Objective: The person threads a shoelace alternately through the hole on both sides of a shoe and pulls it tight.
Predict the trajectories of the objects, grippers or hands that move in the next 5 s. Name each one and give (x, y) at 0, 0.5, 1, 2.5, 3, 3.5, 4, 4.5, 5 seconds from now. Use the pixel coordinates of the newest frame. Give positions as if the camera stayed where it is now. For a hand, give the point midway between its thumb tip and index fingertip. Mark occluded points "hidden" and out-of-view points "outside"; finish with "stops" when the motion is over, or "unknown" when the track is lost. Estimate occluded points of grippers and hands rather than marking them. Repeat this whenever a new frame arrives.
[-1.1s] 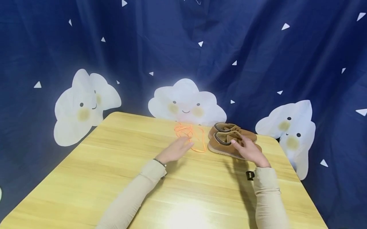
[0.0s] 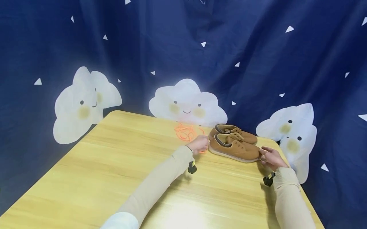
brown leather shoe: (235, 149) (235, 149) (236, 152) (189, 169) (186, 171) stops
orange shoelace: (197, 136) (197, 136) (197, 136) (197, 136) (197, 136) (197, 136) (197, 136) (198, 146) (201, 148)
right hand: (262, 149) (262, 152) (263, 156) (213, 174) (211, 177) (211, 176) (213, 154) (202, 151) (203, 154)

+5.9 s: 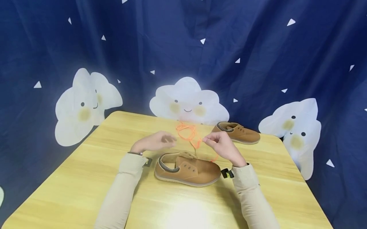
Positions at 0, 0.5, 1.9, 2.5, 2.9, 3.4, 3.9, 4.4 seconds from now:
orange shoelace: (200, 142) (196, 144) (199, 143) (201, 139) (203, 158) (207, 157) (217, 158) (211, 185)
left hand: (175, 143) (196, 142) (192, 146) (180, 138) (186, 145) (189, 150) (183, 147) (191, 156)
right hand: (202, 142) (195, 145) (204, 145) (223, 145) (214, 157) (202, 153) (220, 161) (195, 158)

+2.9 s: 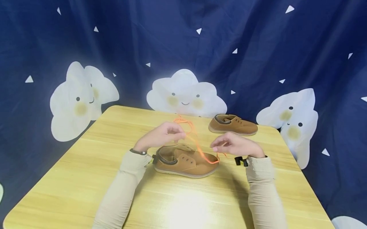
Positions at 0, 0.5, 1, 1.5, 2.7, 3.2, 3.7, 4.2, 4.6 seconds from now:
orange shoelace: (200, 151) (203, 150) (214, 151) (207, 178) (198, 194) (198, 199) stops
left hand: (183, 139) (186, 143) (180, 141) (189, 149) (187, 154) (185, 149) (188, 155) (190, 159) (190, 159)
right hand: (211, 150) (199, 147) (217, 154) (193, 151) (190, 161) (194, 170) stops

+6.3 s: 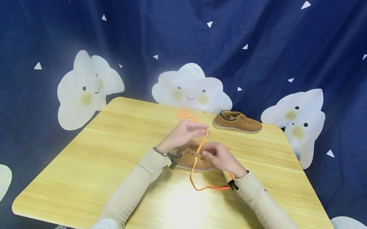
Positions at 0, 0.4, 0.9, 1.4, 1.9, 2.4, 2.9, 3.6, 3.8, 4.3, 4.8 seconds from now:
orange shoelace: (196, 185) (196, 184) (196, 184) (196, 185) (196, 184) (196, 182) (195, 180) (196, 172) (196, 167) (198, 156) (199, 149)
left hand: (206, 130) (202, 129) (194, 142) (194, 142) (196, 142) (198, 136) (202, 135) (189, 150) (189, 149) (188, 153) (188, 152)
right hand: (201, 153) (201, 138) (198, 146) (196, 148) (196, 146) (198, 145) (198, 138) (200, 130) (203, 126) (213, 121) (226, 123)

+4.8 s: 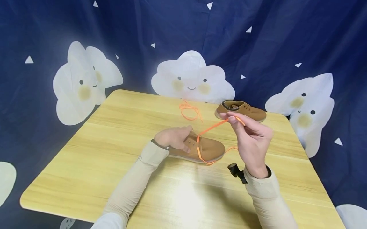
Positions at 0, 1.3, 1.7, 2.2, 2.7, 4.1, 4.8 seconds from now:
orange shoelace: (200, 144) (206, 141) (205, 145) (200, 152) (201, 155) (204, 152) (205, 152)
right hand: (227, 116) (214, 125) (208, 135) (202, 148) (202, 150) (215, 145) (215, 153)

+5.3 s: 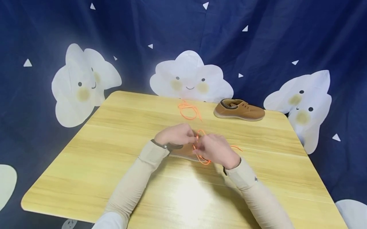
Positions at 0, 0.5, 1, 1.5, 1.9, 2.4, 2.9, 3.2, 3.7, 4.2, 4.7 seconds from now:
orange shoelace: (200, 154) (199, 151) (203, 151) (203, 150) (200, 145) (199, 138) (198, 135) (196, 134) (195, 140) (197, 142) (197, 144)
left hand: (190, 142) (190, 142) (190, 141) (190, 138) (196, 131) (197, 116) (193, 106) (186, 101) (163, 124) (185, 128) (188, 139)
right hand: (199, 152) (199, 151) (208, 141) (212, 150) (213, 150) (214, 152) (214, 152) (215, 152) (213, 151) (197, 130) (194, 138)

